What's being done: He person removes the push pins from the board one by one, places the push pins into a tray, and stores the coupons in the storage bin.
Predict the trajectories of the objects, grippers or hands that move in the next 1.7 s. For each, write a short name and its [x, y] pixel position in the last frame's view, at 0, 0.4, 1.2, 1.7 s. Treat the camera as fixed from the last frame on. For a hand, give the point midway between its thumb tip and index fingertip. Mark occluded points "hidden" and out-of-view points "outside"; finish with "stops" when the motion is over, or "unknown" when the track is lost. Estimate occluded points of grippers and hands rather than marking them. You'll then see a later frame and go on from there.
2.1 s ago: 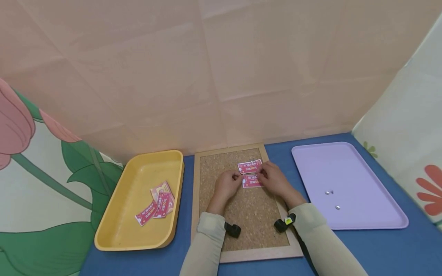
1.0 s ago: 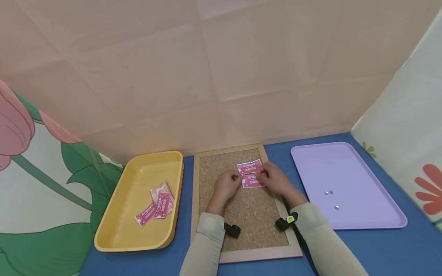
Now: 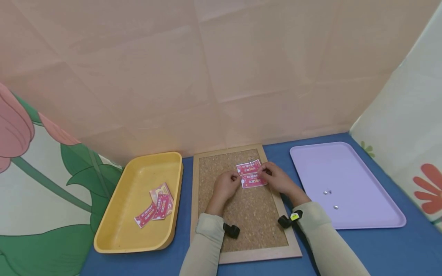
pink coupon: [253, 180] [253, 180] [251, 180] [234, 186]
silver push pin: [259, 172] [261, 168] [267, 168] [285, 175]
left hand: [249, 179] [249, 178] [246, 177] [229, 182]
right hand: [267, 172] [269, 169] [277, 168] [295, 175]

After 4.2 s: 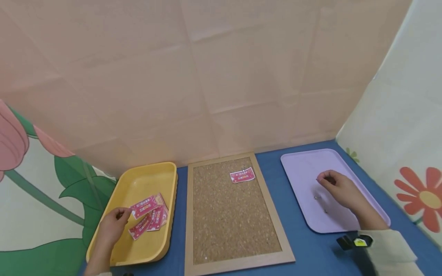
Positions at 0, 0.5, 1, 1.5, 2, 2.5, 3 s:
pink coupon: [144, 207] [144, 210] [145, 216] stops
silver push pin: [317, 179] [317, 181] [318, 187] [320, 194] stops
left hand: [137, 211] [137, 213] [137, 211] [153, 200] [191, 189] [220, 174] [229, 169]
right hand: [327, 178] [327, 179] [328, 180] [326, 178] [296, 176] [269, 171] [263, 166]

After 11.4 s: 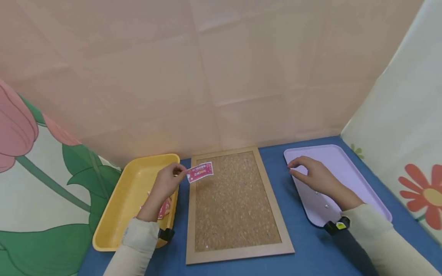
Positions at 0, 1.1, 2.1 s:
pink coupon: [200, 172] [150, 191] [149, 197]
silver push pin: [289, 168] [323, 188] [326, 191]
left hand: [194, 171] [145, 196] [142, 202]
right hand: [298, 170] [332, 190] [335, 194]

